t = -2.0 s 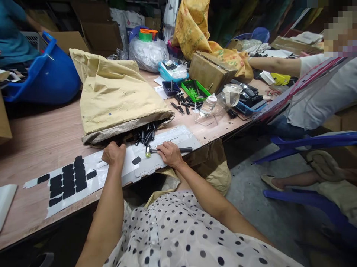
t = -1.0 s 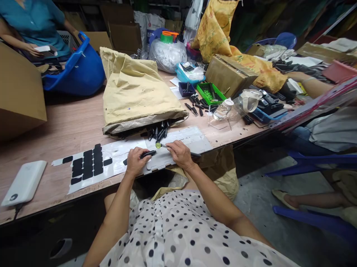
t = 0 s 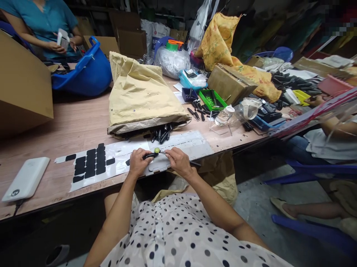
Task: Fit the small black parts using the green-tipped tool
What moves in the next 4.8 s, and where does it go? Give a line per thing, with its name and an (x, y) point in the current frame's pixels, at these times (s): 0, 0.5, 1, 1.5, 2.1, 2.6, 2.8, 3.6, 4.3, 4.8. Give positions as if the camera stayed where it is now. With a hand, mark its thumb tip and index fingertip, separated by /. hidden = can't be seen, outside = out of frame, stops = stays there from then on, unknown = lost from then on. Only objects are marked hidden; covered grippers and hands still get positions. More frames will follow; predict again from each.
small mallet with green tip and black handle: (175, 156) (181, 149) (181, 148) (180, 148) (180, 148) (181, 148) (178, 152) (171, 153) (173, 153) (181, 151)
black pen-shaped part: (150, 156) (150, 155) (162, 183) hidden hidden hidden hidden hidden hidden hidden
black pen-shaped part: hidden hidden hidden hidden (148, 137) (147, 154) stops
left hand: (150, 157)/(151, 154) (150, 156)/(151, 154) (162, 184)/(163, 185) (162, 178)/(163, 181) (150, 138)/(148, 138) (149, 154)/(149, 152) stops
right hand: (166, 154)/(162, 152) (173, 149)/(172, 148) (172, 149)/(171, 149) (172, 149)/(171, 148) (170, 150)/(170, 148) (172, 149)/(171, 148) (169, 150)/(167, 150) (162, 151)/(158, 149) (163, 151)/(160, 148) (170, 150)/(169, 150)

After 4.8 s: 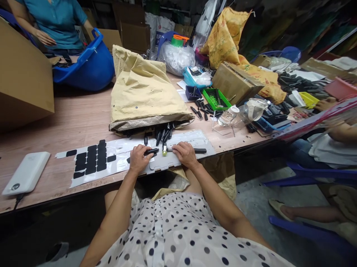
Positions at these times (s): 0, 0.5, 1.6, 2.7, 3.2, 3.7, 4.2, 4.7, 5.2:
small mallet with green tip and black handle: (182, 151) (181, 150) (180, 151) (175, 157) (187, 149) (187, 147) stops
black pen-shaped part: (151, 151) (163, 180) hidden hidden hidden hidden hidden hidden hidden
black pen-shaped part: (146, 139) (146, 139) (152, 153) (153, 153) (154, 154) (154, 154) (154, 180) hidden hidden
black pen-shaped part: hidden hidden hidden hidden hidden hidden hidden (157, 139) (149, 149)
left hand: (151, 153)/(152, 150) (161, 180)/(162, 180) (148, 155)/(148, 153) (152, 155)/(153, 153) (153, 157)/(152, 154) (152, 156)/(152, 155) (153, 182)/(154, 182) (158, 145)/(156, 143) (150, 151)/(150, 148)
right hand: (172, 149)/(170, 149) (171, 150)/(170, 148) (170, 150)/(169, 149) (166, 154)/(160, 149) (178, 149)/(173, 147) (178, 146)/(175, 145) stops

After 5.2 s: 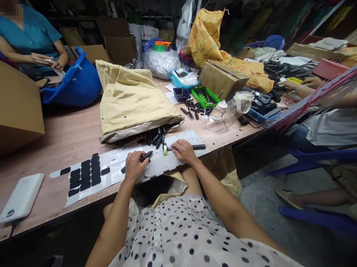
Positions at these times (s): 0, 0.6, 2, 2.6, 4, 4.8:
small mallet with green tip and black handle: (182, 148) (173, 157) (180, 153) (178, 152) (179, 152) (165, 162)
black pen-shaped part: (146, 156) (148, 158) (149, 157) (152, 187) hidden hidden
left hand: (146, 158)/(146, 155) (149, 160)/(149, 156) (148, 159)/(148, 157) (154, 190)/(155, 189) (146, 163)/(146, 160) (146, 162)/(146, 161)
right hand: (172, 149)/(170, 148) (164, 154)/(158, 152) (170, 153)/(166, 153) (168, 153)/(165, 152) (169, 153)/(167, 153) (154, 161)/(150, 160)

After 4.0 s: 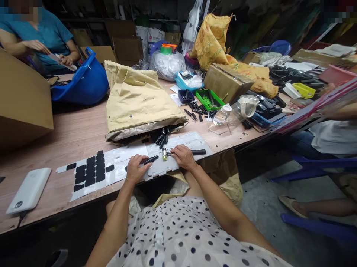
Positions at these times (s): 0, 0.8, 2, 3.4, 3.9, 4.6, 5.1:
small mallet with green tip and black handle: (182, 153) (168, 162) (185, 151) (185, 151) (179, 156) (176, 159) (182, 154)
black pen-shaped part: (151, 159) (147, 160) (161, 178) hidden hidden hidden hidden
left hand: (149, 162)/(149, 159) (149, 161)/(149, 160) (157, 181)/(160, 178) (150, 157)/(151, 156) (152, 160)/(153, 157) stops
right hand: (171, 153)/(169, 153) (156, 160)/(152, 159) (175, 150)/(172, 150) (173, 150)/(172, 150) (169, 153)/(165, 152) (164, 157)/(160, 155) (171, 151)/(168, 151)

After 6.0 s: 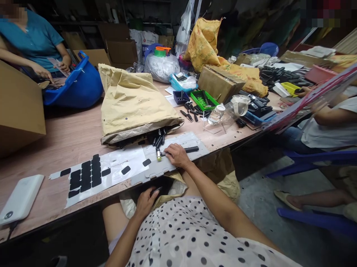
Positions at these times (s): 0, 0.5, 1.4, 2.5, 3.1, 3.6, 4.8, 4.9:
small mallet with green tip and black handle: (176, 153) (175, 152) (175, 152) (169, 163) (168, 162) (173, 163) (179, 149) (178, 149)
black pen-shaped part: hidden hidden (147, 156) (150, 160) (149, 159) (151, 160) (154, 190) hidden
left hand: (157, 191)/(158, 190) (166, 183)/(166, 182) (145, 161)/(145, 158) (150, 160)/(150, 158) (150, 160)/(150, 159) (150, 161)/(150, 158) (155, 191)/(156, 193) (154, 193)/(155, 193)
right hand: (166, 154)/(163, 153) (166, 156)/(162, 154) (166, 155)/(162, 153) (158, 161)/(152, 156) (157, 160)/(151, 155) (162, 160)/(156, 156) (170, 153)/(168, 151) (170, 153)/(168, 151)

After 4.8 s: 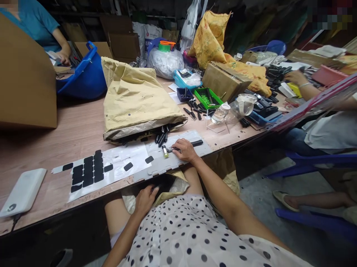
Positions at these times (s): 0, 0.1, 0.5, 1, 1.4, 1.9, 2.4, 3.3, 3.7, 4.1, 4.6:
small mallet with green tip and black handle: (181, 148) (180, 148) (180, 148) (180, 148) (183, 149) (170, 157) (174, 156) (186, 146) stops
black pen-shaped part: hidden hidden hidden (150, 142) (152, 157) (150, 159) (153, 157) (152, 155) hidden hidden hidden
left hand: (156, 188)/(157, 190) (155, 190)/(156, 190) (154, 145)/(155, 147) (150, 147)/(149, 145) (150, 160)/(151, 156) stops
right hand: (172, 151)/(170, 149) (172, 151)/(170, 149) (172, 151)/(170, 149) (171, 151)/(170, 150) (172, 149)/(171, 150) (159, 157)/(155, 155) (164, 155)/(160, 152) (177, 148)/(175, 147) stops

